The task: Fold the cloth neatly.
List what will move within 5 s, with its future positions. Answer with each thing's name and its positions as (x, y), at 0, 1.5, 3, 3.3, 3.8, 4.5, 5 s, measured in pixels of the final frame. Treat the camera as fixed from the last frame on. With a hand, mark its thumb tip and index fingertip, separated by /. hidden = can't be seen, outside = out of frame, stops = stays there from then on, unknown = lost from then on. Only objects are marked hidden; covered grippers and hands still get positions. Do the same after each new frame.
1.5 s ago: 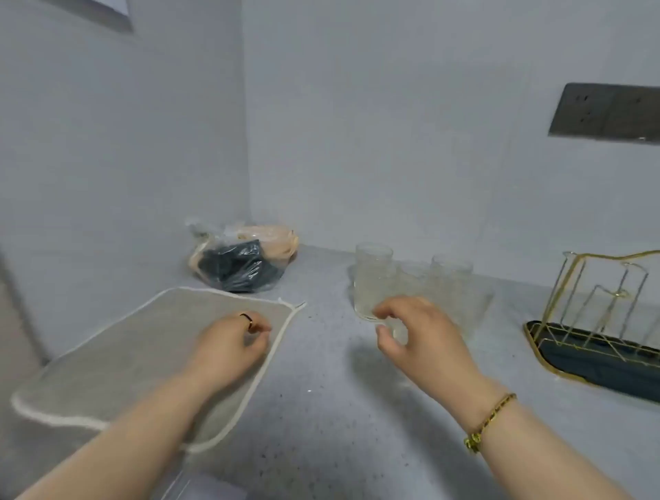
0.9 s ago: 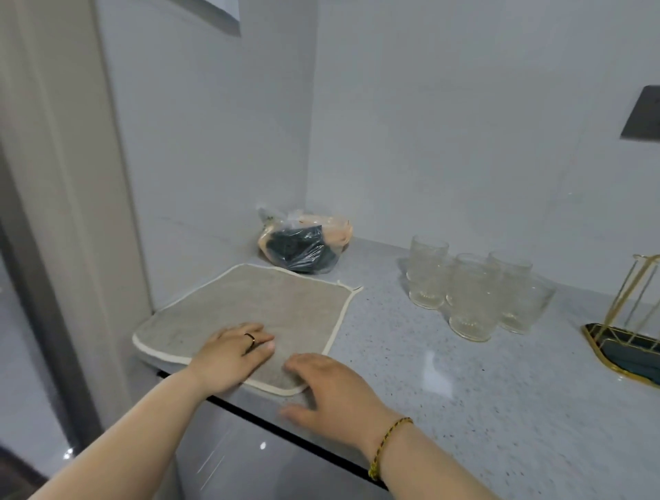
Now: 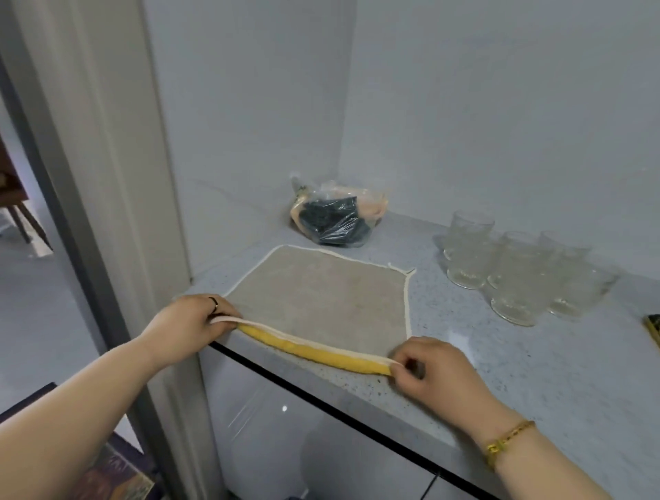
yellow and grey cloth: (320, 306) (443, 345) (440, 356) (438, 355) (429, 357) (444, 390) (486, 385)
left hand: (234, 317)/(244, 317) (382, 338)/(379, 329) (353, 285)/(365, 287) (368, 295)/(374, 289) (385, 327)/(381, 329) (384, 383)/(401, 365) (453, 352)/(474, 346)
right hand: (384, 364)/(388, 371) (525, 390)/(533, 383) (544, 344)/(543, 348) (536, 344)/(531, 344) (502, 388)/(501, 389) outside/(382, 423) (503, 375)/(517, 361)

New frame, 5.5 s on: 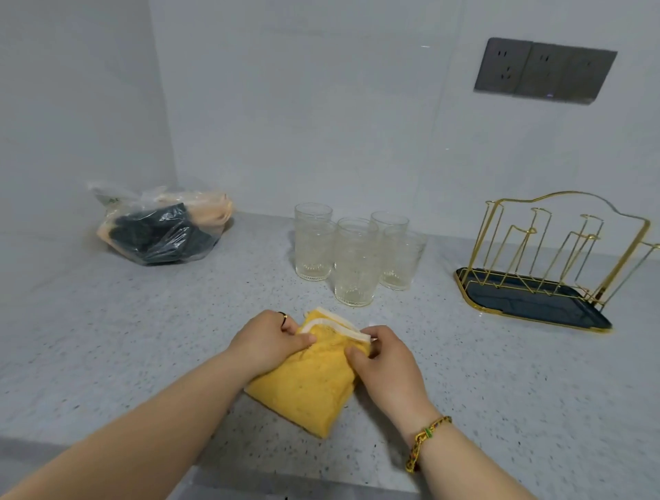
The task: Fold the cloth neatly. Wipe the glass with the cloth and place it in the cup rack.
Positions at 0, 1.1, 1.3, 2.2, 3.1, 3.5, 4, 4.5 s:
yellow and grey cloth: (311, 373) (322, 347) (340, 327) (461, 292) (442, 300) (373, 272) stops
clear embossed drinking glass: (357, 272) (357, 272) (357, 272) (358, 269) (334, 262) (319, 271) (331, 274) (337, 280)
left hand: (316, 330)/(291, 342) (306, 333)/(301, 320) (320, 273)/(321, 257) (377, 286)/(331, 249) (357, 272)/(327, 252) (311, 274)/(328, 275) (335, 288)/(338, 275) (351, 294)/(342, 275)
right hand: (346, 338)/(353, 325) (315, 419)/(319, 333) (342, 327)/(349, 298) (468, 274)/(475, 267) (452, 281)/(456, 275) (364, 257)/(376, 247) (348, 274)/(348, 248) (360, 277)/(368, 233)

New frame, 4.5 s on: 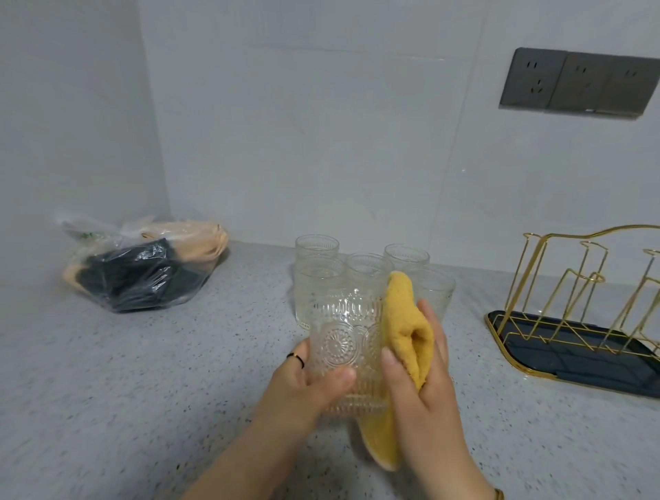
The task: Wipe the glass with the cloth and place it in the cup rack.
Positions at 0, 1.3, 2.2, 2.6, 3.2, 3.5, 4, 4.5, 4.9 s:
yellow and grey cloth: (398, 361) (376, 391) (401, 365) (381, 348) (407, 348) (343, 385) (371, 386) (361, 383) (365, 394)
clear embossed drinking glass: (346, 350) (338, 342) (355, 341) (339, 337) (356, 348) (308, 320) (341, 335) (334, 335) (326, 328)
left hand: (368, 381)/(353, 340) (359, 373)/(339, 323) (368, 387)/(364, 348) (357, 381)/(355, 348) (359, 393)/(356, 352) (344, 364)/(336, 352) (349, 372)/(339, 332) (346, 362)/(333, 346) (350, 364)/(338, 344)
right hand: (382, 363)/(389, 292) (376, 359)/(353, 325) (391, 358)/(390, 294) (362, 375)/(372, 301) (390, 358)/(395, 283) (322, 403)/(331, 326) (366, 356)/(362, 318) (340, 372)/(362, 323) (355, 363)/(357, 319)

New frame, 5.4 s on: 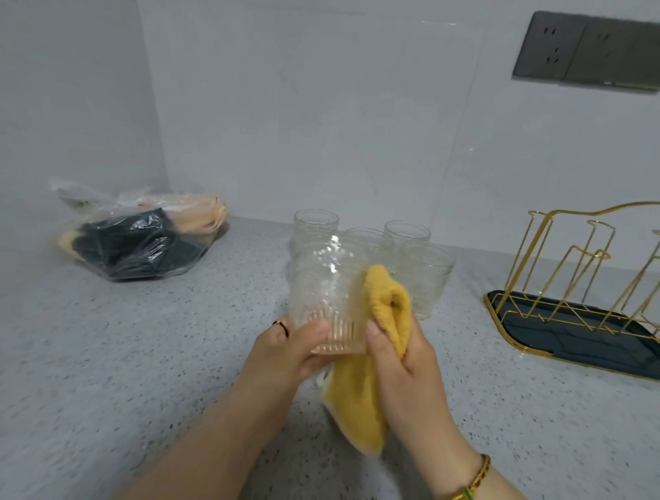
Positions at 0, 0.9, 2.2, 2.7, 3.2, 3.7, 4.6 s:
yellow and grey cloth: (369, 356) (384, 338) (345, 371) (359, 365) (362, 354) (427, 320) (399, 296)
clear embossed drinking glass: (329, 297) (346, 297) (305, 290) (320, 294) (329, 297) (354, 310) (340, 306)
left hand: (348, 338)/(340, 316) (336, 324)/(318, 300) (309, 314)/(325, 308) (318, 324)/(343, 309) (361, 347)/(344, 320) (340, 380)/(340, 302) (310, 353)/(341, 306)
right hand: (350, 316)/(354, 294) (371, 329)/(373, 283) (337, 345)/(338, 301) (353, 326)/(347, 300) (349, 327)/(372, 282) (420, 293)/(414, 279) (426, 311)/(415, 270)

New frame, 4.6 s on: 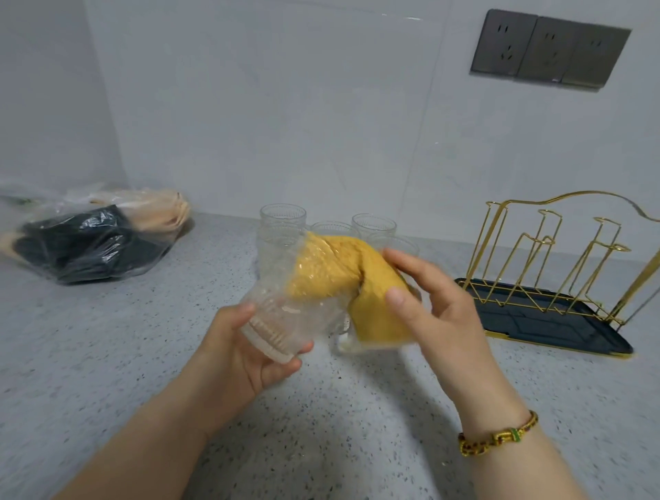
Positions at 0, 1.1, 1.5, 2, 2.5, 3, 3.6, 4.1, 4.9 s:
yellow and grey cloth: (356, 287) (343, 338) (332, 330) (327, 346) (328, 345) (325, 336) (332, 345) (375, 295) (357, 317)
clear embossed drinking glass: (299, 299) (318, 342) (310, 324) (310, 332) (309, 337) (306, 325) (311, 341) (275, 300) (293, 317)
left hand: (264, 347)/(304, 299) (279, 309)/(321, 328) (306, 334)/(280, 279) (307, 336)/(292, 285) (306, 329)/(294, 293) (287, 342)/(285, 272) (309, 337)/(304, 322) (240, 280)/(271, 284) (321, 331)/(304, 316)
right hand: (381, 300)/(371, 260) (323, 359)/(331, 336) (313, 346)/(322, 317) (312, 335)/(327, 337) (325, 331)/(312, 332) (322, 331)/(322, 322) (324, 350)/(327, 336) (384, 277)/(383, 283) (360, 291)/(361, 288)

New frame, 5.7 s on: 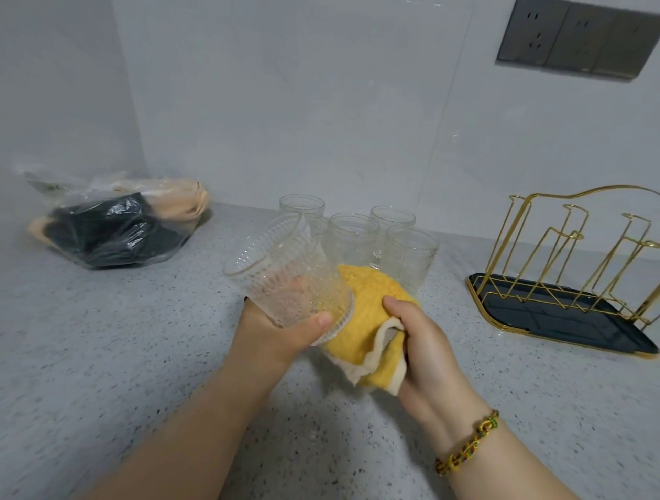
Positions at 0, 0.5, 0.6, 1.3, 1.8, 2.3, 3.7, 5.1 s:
yellow and grey cloth: (366, 325) (381, 311) (407, 295) (395, 310) (400, 318) (384, 325) (380, 326) (559, 332)
clear embossed drinking glass: (291, 278) (282, 270) (307, 285) (346, 331) (347, 327) (332, 316) (331, 321) (401, 272)
left hand: (329, 311)/(310, 276) (311, 305)/(272, 257) (324, 330)/(289, 256) (354, 392)/(351, 299) (360, 367)/(336, 271) (308, 291)/(316, 275) (316, 283)/(323, 285) (382, 233)/(374, 218)
right hand: (373, 298)/(354, 301) (404, 279)/(398, 282) (423, 271)/(421, 269) (389, 293)/(387, 266) (380, 297)/(386, 287) (364, 300)/(367, 298) (361, 301)/(366, 298) (566, 297)/(567, 294)

